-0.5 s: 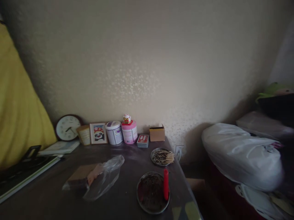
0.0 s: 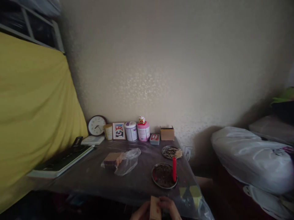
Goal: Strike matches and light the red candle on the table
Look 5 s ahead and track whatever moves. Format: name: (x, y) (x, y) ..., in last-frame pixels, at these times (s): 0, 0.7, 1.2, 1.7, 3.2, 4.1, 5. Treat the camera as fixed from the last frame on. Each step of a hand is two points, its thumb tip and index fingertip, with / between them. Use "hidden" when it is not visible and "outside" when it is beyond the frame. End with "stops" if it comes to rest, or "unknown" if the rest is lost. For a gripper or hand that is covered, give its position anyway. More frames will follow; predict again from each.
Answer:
small brown matchbox: hidden (149, 214) (149, 215) (150, 216) (152, 215) outside outside

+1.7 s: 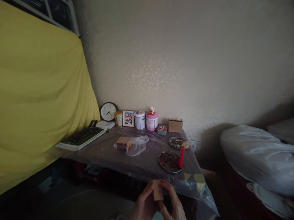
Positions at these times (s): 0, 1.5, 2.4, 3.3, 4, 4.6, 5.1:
small brown matchbox: (158, 190) (160, 190) (162, 202) (159, 205) (159, 211) (157, 202) (158, 202)
left hand: (153, 185)/(159, 183) (154, 186)/(160, 179) (158, 193)/(165, 193) (158, 194)/(164, 200) (158, 198)/(165, 205) (155, 192)/(162, 185) (154, 192)/(158, 182)
right hand: (161, 200)/(161, 185) (162, 199)/(162, 184) (169, 191)/(170, 196) (170, 200)/(164, 199) (169, 207)/(168, 213) (176, 194)/(172, 191) (175, 191)/(176, 194)

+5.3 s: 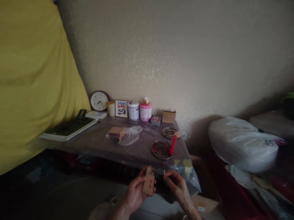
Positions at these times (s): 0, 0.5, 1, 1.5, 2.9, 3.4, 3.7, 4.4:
small brown matchbox: (149, 183) (150, 176) (150, 176) (151, 176) (153, 174) (154, 174) (155, 173) (157, 166)
wooden matchstick: (164, 174) (159, 178) (155, 181) (156, 179) (158, 173) (158, 174) (158, 174) (164, 166)
left hand: (145, 176)/(150, 168) (146, 173)/(147, 164) (146, 172)/(147, 166) (147, 171)/(150, 169) (152, 176)/(156, 171) (151, 176)/(155, 171) (151, 174)/(155, 170) (153, 166)/(157, 164)
right hand: (165, 176)/(167, 178) (160, 180)/(160, 183) (157, 187)/(158, 187) (157, 182)/(159, 185) (161, 176)/(159, 175) (162, 176)/(158, 174) (162, 177)/(158, 173) (170, 171)/(165, 166)

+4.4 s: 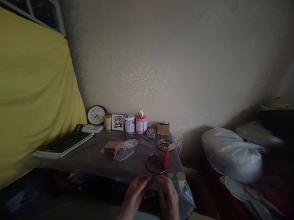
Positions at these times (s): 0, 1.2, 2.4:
small brown matchbox: (149, 180) (149, 183) (127, 184)
wooden matchstick: (155, 180) (155, 181) (172, 162)
left hand: (145, 181)/(149, 178) (144, 183)/(148, 181) (121, 184)/(126, 182)
right hand: (161, 185)/(156, 180) (160, 185)/(157, 181) (177, 164)/(175, 164)

